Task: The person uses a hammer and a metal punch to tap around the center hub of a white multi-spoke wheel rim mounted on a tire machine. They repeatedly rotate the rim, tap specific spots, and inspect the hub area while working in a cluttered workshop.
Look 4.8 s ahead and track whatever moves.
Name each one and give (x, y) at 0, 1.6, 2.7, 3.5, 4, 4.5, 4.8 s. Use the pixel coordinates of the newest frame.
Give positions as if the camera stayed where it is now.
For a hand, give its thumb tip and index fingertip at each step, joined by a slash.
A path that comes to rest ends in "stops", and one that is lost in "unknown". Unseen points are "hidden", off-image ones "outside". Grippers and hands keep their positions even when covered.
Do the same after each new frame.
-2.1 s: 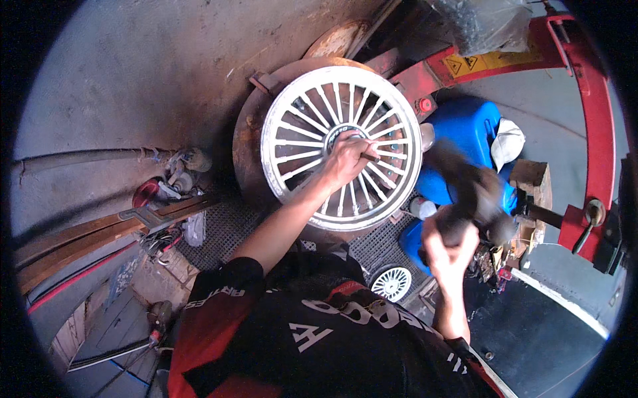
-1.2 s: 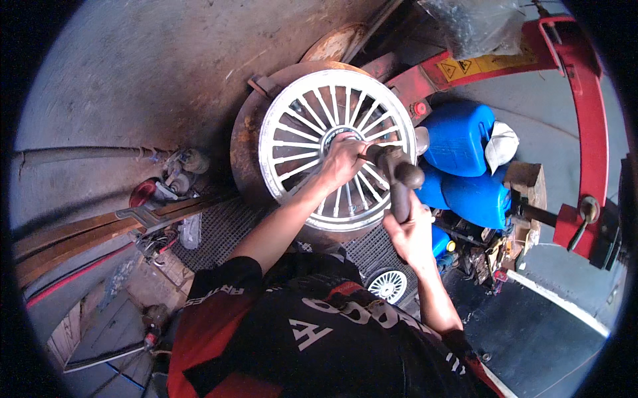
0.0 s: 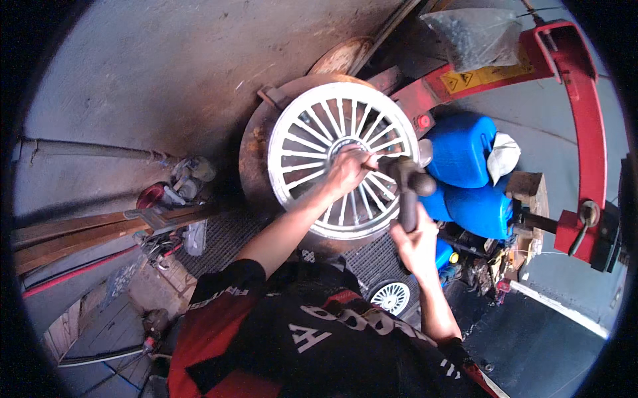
ball-peen hammer: (408, 191) (404, 289) (358, 296) (369, 296) (382, 300) (392, 283) (398, 279)
black-handled brush: hidden (457, 148) (420, 128) (425, 121) (425, 123) (433, 96) (336, 121)
left hand: (370, 157)/(371, 157) (444, 102)/(447, 102) (425, 135)/(409, 126) (431, 115)/(425, 111) (431, 108)/(427, 112) (411, 59)/(400, 62) (295, 85)/(287, 93)
right hand: (396, 220)/(404, 205) (395, 293)/(398, 291) (350, 299)/(351, 300) (360, 298)/(363, 301) (370, 302)/(373, 303) (383, 282)/(383, 283) (389, 280)/(387, 281)

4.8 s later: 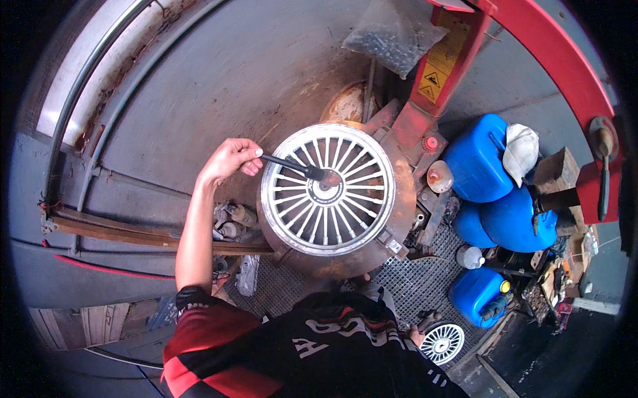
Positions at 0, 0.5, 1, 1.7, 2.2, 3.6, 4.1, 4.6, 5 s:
ball-peen hammer: (425, 322) (425, 319) (422, 322) (422, 315) (415, 317) (394, 336) (386, 365) (401, 353) (415, 341)
black-handled brush: (297, 167) (298, 176) (302, 173) (316, 172) (298, 161) (442, 138) (437, 161) (433, 174) (433, 174)
left hand: (261, 148)/(262, 154) (269, 166)/(266, 169) (275, 162)/(271, 164) (306, 166)/(301, 160) (284, 146)/(279, 147) (441, 127)/(437, 120) (445, 166)/(441, 165) (424, 173)/(416, 167) (417, 165)/(413, 162)
right hand: (415, 323)/(414, 325) (416, 322)/(416, 326) (411, 325)/(412, 327) (409, 321)/(410, 323) (402, 320)/(402, 326) (381, 335)/(379, 338) (378, 357)/(380, 359) (392, 360)/(394, 360) (396, 360)/(396, 361)

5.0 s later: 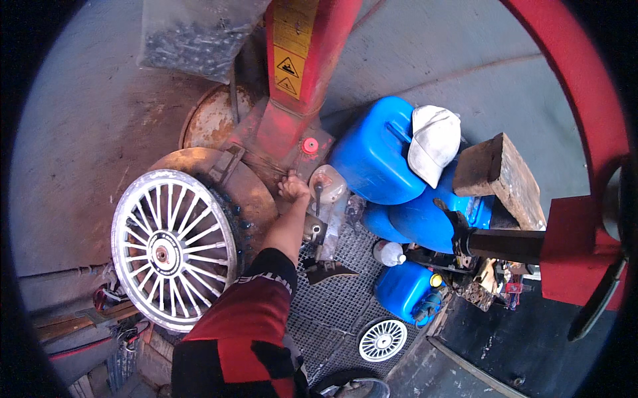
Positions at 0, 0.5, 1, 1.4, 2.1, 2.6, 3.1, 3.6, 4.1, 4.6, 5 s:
white multi-spoke wheel rim: (172, 251) (172, 251) (172, 251) (172, 251) (172, 251) (180, 235) (176, 239) (182, 238) (181, 226) (173, 229) (134, 201)
ball-peen hammer: (341, 369) (353, 354) (339, 343) (293, 379) (300, 379) (291, 382) (283, 383) (284, 383) (279, 384) (267, 389) (264, 371)
short metal punch: hidden hidden (298, 370) (271, 394) (286, 390) (277, 379) (270, 369) (271, 371) hidden hidden hidden
long metal punch rod: (271, 166) (279, 192) (287, 312) (256, 368) hidden hidden hidden hidden hidden hidden hidden
left hand: (296, 176)/(291, 173) (315, 221)/(314, 216) (280, 365)/(285, 360) (252, 396)/(259, 393) (207, 338)/(201, 321) (193, 308)/(194, 292) (186, 312)/(189, 302) (189, 309)/(193, 297) (185, 298)/(190, 289) (177, 305)/(183, 295) (90, 189)/(108, 191)
right hand: (329, 388)/(331, 387) (341, 358)/(344, 358) (318, 345)/(323, 344) (271, 378)/(281, 376) (282, 383)/(282, 382) (270, 393)/(268, 392) (269, 387)/(267, 386) (271, 385)/(268, 384) (259, 392)/(261, 388) (253, 391)/(252, 390) (254, 374)/(253, 373)

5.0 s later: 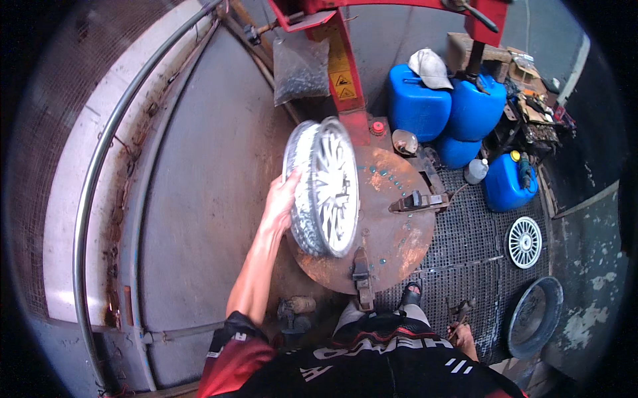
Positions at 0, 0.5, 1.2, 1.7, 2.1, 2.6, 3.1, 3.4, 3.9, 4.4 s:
white multi-spoke wheel rim: (322, 187) (347, 189) (372, 184) (365, 183) (360, 196) (366, 208) stops
ball-peen hammer: (460, 316) (471, 332) (473, 326) (475, 320) (475, 317) (479, 307) (485, 304) (483, 307) (483, 311) (474, 318)
short metal punch: hidden hidden (462, 326) (462, 317) (460, 317) (463, 308) (470, 306) (468, 309) (470, 309) (460, 318)
left hand: (300, 173)/(309, 176) (296, 182)/(312, 179) (316, 196)/(330, 191) (306, 208)/(322, 201) (304, 224)/(316, 216) (319, 247)/(326, 242) (313, 255)/(330, 244) (307, 254)/(324, 245) (306, 251)/(323, 245) (303, 248)/(321, 243)
right hand: (453, 326)/(452, 327) (460, 340)/(457, 343) (469, 336)/(465, 338) (467, 333)/(463, 335) (468, 334)/(467, 332) (477, 327)/(478, 321) (485, 319)/(485, 314) (478, 321)/(477, 316) (475, 327)/(477, 326) (467, 337)/(468, 332)

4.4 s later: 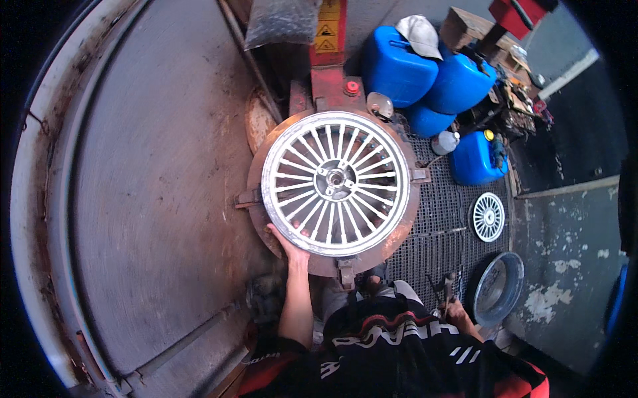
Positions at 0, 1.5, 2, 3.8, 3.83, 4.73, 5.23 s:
ball-peen hammer: (449, 290) (460, 254) (480, 251) (476, 228) (475, 224) (423, 156) (385, 159)
short metal punch: (435, 290) (457, 288) (480, 274) hidden hidden hidden hidden
long metal punch rod: hidden (440, 245) (446, 240) (319, 163) (317, 165) (325, 172) (331, 181)
left hand: (266, 229)/(286, 220) (445, 282)/(453, 275) (456, 265)/(462, 262) (331, 156)/(329, 172) (332, 157)/(330, 172) (352, 160)/(354, 163) (356, 171)/(356, 171)
right hand: (443, 308)/(443, 303) (452, 274)/(454, 265) (471, 265)/(472, 263) (461, 248)/(468, 237) (461, 245)/(469, 233) (409, 198)/(418, 166) (402, 205)/(401, 171)

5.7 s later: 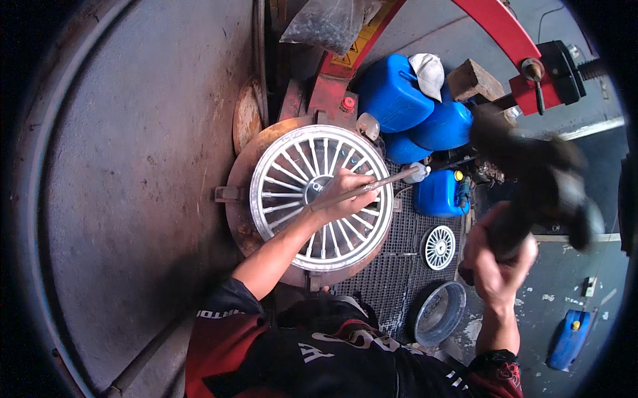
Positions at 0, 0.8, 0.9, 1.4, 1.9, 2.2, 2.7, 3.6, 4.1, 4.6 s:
ball-peen hammer: (525, 197) (507, 189) (552, 236) (419, 216) (463, 207) (435, 211) (485, 208) (496, 244) (418, 220) (418, 232)
long metal punch rod: (365, 188) (364, 195) (372, 195) (359, 206) (370, 199) (364, 204) (372, 198) (377, 203) (346, 198) (354, 205)
left hand: (375, 193)/(370, 194) (373, 198)/(365, 201) (378, 197)/(372, 200) (379, 203)/(375, 203) (378, 202)/(370, 203) (389, 198)/(389, 197) (379, 202)/(375, 202) (383, 205)/(380, 203) (381, 196)/(375, 199) (364, 206)/(361, 204)
right hand: (460, 246)/(471, 221) (461, 239)/(471, 218) (463, 246)/(472, 231) (423, 259)/(432, 233) (442, 253)/(451, 230) (423, 256)/(431, 232) (450, 251)/(459, 235) (435, 273)/(444, 254) (407, 257)/(415, 243) (406, 266)/(417, 250)

